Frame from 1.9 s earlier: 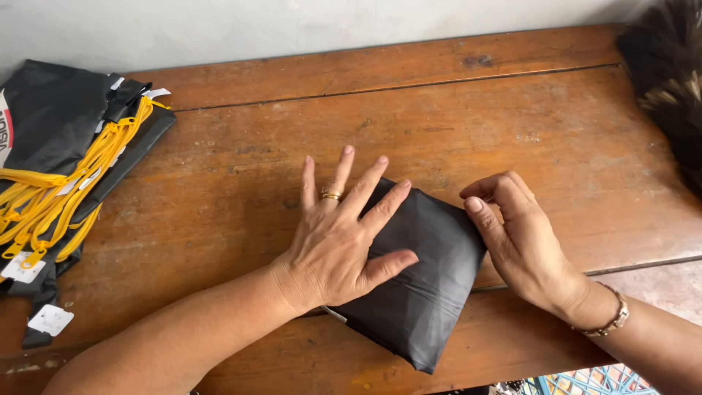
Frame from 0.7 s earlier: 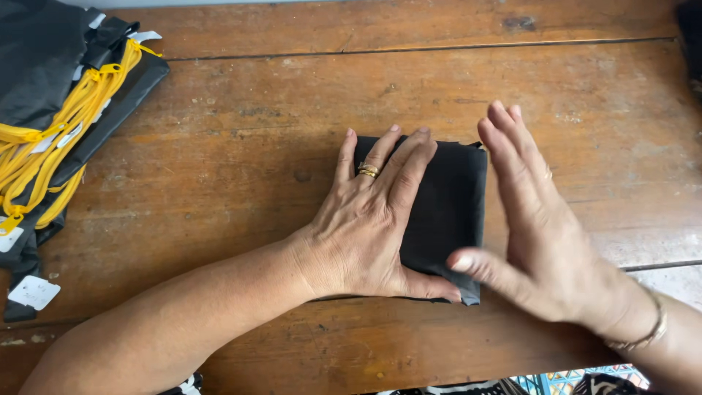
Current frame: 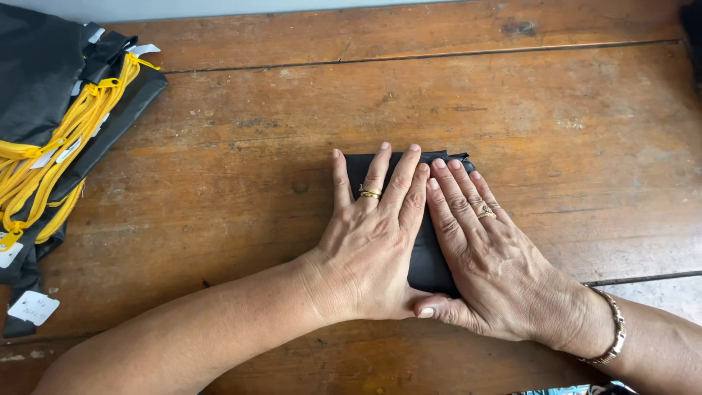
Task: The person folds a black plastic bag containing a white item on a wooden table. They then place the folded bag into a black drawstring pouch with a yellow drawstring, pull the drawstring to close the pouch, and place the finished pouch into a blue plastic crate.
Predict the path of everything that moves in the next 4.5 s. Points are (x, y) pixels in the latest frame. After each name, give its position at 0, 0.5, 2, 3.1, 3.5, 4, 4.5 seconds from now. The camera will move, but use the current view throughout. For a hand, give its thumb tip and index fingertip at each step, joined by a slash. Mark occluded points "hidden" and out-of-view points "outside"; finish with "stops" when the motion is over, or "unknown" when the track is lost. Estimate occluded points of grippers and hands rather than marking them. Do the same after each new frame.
folded black plastic bag: (415, 228) (421, 230) (414, 226) (397, 235) (401, 243) (434, 314) (489, 383)
left hand: (456, 305)/(425, 166) (460, 313)/(452, 177) (462, 306)/(456, 188) (395, 248)/(331, 177) (436, 247)/(415, 216) (414, 368)/(380, 264) outside/(450, 349)
right hand: (420, 318)/(427, 188) (491, 155)/(471, 141) (451, 159)/(463, 152) (418, 287)/(429, 199) (421, 309)/(450, 209) (506, 358)/(520, 296) outside/(590, 366)

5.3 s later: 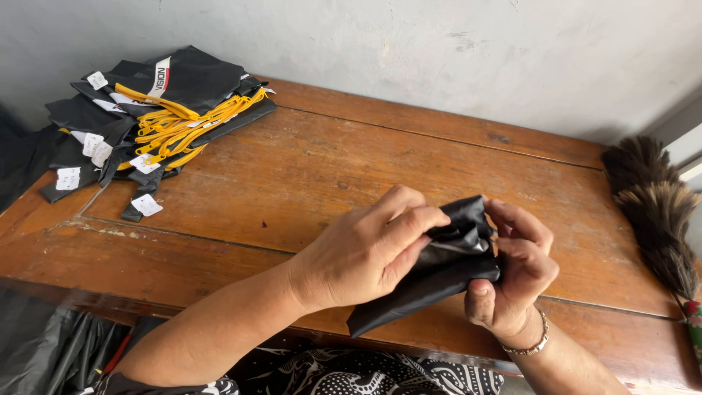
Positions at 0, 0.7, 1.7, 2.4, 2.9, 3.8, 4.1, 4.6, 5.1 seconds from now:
folded black plastic bag: (439, 263) (438, 272) (428, 256) (404, 247) (407, 252) (401, 236) (394, 237) (399, 243) (400, 237)
left hand: (423, 235)/(442, 225) (441, 262)/(441, 263) (417, 275)/(400, 245) (363, 222)/(357, 182) (386, 267)/(402, 234) (398, 341)/(401, 248) (395, 337)/(392, 250) (239, 115)/(244, 120) (212, 103)/(194, 109)
right hand: (481, 283)/(495, 252) (485, 267)/(498, 250) (489, 191)/(496, 203) (400, 170)/(414, 178) (379, 181)/(391, 181) (379, 298)/(392, 209) (402, 263)/(390, 214) (395, 264)/(380, 226) (395, 265)/(385, 226)

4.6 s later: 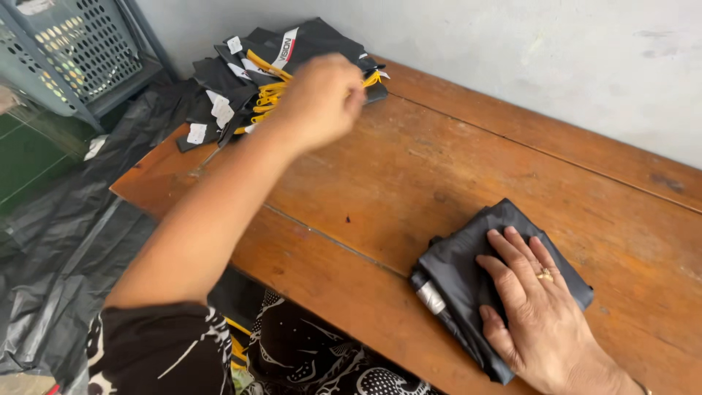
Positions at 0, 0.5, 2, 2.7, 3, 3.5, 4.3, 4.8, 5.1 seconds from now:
folded black plastic bag: (499, 287) (502, 281) (506, 273) (553, 257) (576, 273) (558, 287) (554, 285) stops
black VISION pouch with yellow closure: (313, 46) (322, 52) (552, 131) (552, 131) (552, 131) (552, 131) (496, 133) (523, 139) (524, 149)
left hand: (354, 101)/(358, 108) (330, 80)/(312, 83) (535, 227)/(441, 239) (561, 231)/(516, 213) (577, 257)/(555, 199) (564, 233)/(533, 203) (507, 207)/(489, 190) (526, 183)/(526, 183) (498, 203)/(512, 205)
right hand: (487, 309)/(481, 261) (486, 311)/(486, 261) (479, 326)/(491, 262) (632, 244)/(642, 198) (603, 248)/(610, 192) (556, 253)/(593, 226) (560, 246)/(584, 227) (554, 240)/(589, 216) (550, 250)/(592, 220)

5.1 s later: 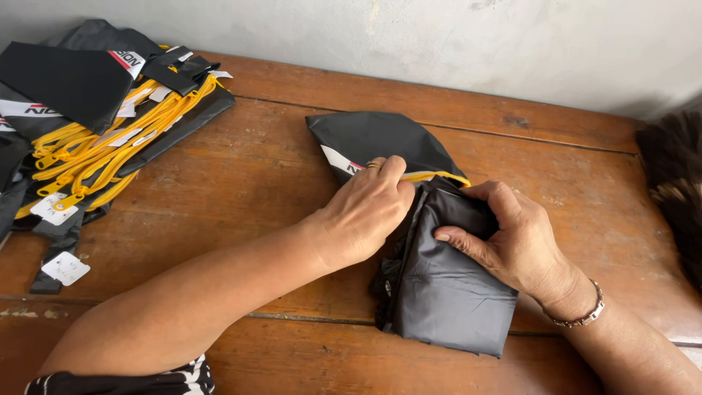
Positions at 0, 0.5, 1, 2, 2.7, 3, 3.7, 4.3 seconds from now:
black VISION pouch with yellow closure: (382, 154) (380, 170) (390, 162) (348, 224) (336, 227) (335, 231) (344, 227) (340, 244)
left hand: (382, 200)/(395, 199) (408, 216)/(448, 176) (381, 234)/(400, 236) (375, 278)/(361, 263) (368, 288)/(359, 272) (367, 289)/(362, 277) (371, 293)/(370, 278) (379, 295)/(373, 281)
right hand: (441, 233)/(468, 191) (438, 230)/(486, 154) (451, 214)/(456, 192) (407, 349)/(432, 264) (420, 297)/(422, 259) (424, 293)/(423, 255) (431, 289)/(437, 247) (404, 306)/(407, 252)

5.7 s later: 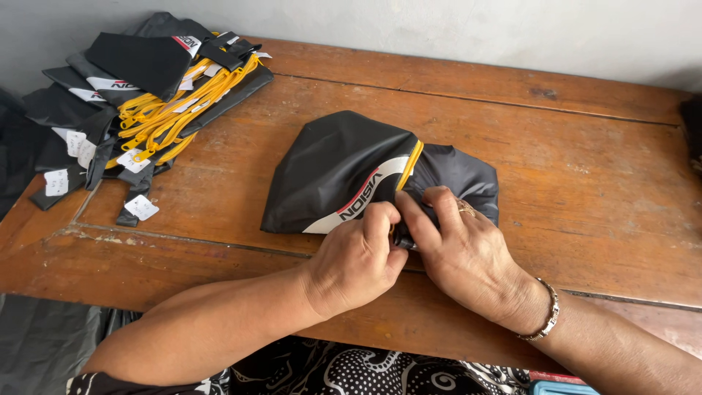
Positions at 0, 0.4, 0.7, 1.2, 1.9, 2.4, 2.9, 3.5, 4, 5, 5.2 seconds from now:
folded black plastic bag: (444, 200) (438, 196) (427, 201) (417, 216) (420, 227) (441, 227) (432, 219) (420, 212) (415, 205) stops
black VISION pouch with yellow closure: (342, 176) (339, 164) (331, 164) (305, 161) (318, 151) (345, 155) (337, 157) (337, 154) (341, 147) (327, 150) (323, 151)
left hand: (388, 244)/(389, 219) (377, 236)/(369, 220) (364, 242)/(364, 211) (384, 165)/(361, 140) (392, 164)/(387, 177) (407, 196)/(410, 163) (370, 211)/(374, 210) (348, 243)/(337, 226) (341, 212)/(331, 205) (347, 199)/(344, 193) (345, 199)/(343, 187)
right hand: (428, 226)/(404, 195) (413, 227)/(398, 205) (410, 245)/(387, 223) (385, 269)/(366, 250) (388, 278)/(366, 260) (400, 255)/(390, 239) (387, 297)/(376, 243) (396, 283)/(366, 219) (401, 251)/(381, 189) (388, 239)/(376, 183) (396, 232)/(380, 177)

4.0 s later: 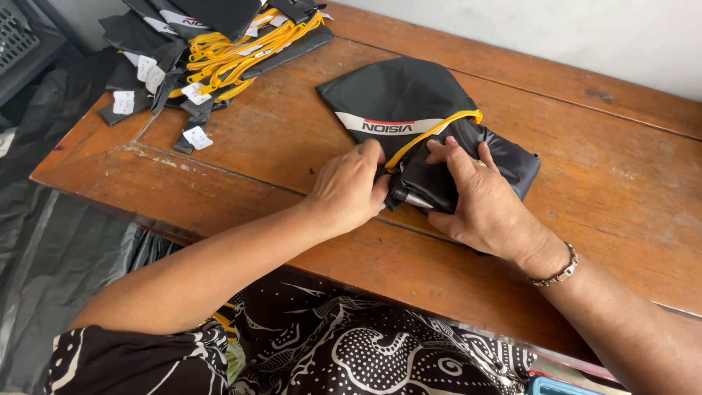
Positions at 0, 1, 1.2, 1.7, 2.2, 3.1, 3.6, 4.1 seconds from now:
folded black plastic bag: (461, 176) (462, 170) (462, 168) (454, 165) (445, 162) (450, 161) (463, 165) (459, 164)
black VISION pouch with yellow closure: (397, 110) (385, 109) (382, 109) (372, 108) (367, 107) (365, 122) (364, 126) (363, 130)
left hand: (385, 174)/(376, 165) (394, 160)/(392, 155) (393, 159)/(394, 148) (395, 171)/(394, 147) (383, 167)/(373, 149) (385, 167)/(381, 165) (389, 178)/(388, 171) (394, 185)/(392, 177)
right hand: (437, 219)/(431, 155) (430, 203)/(429, 146) (439, 197)/(435, 140) (442, 190)/(440, 137) (409, 196)/(417, 153) (414, 178)/(401, 169) (414, 182)/(404, 174) (420, 188)/(417, 164)

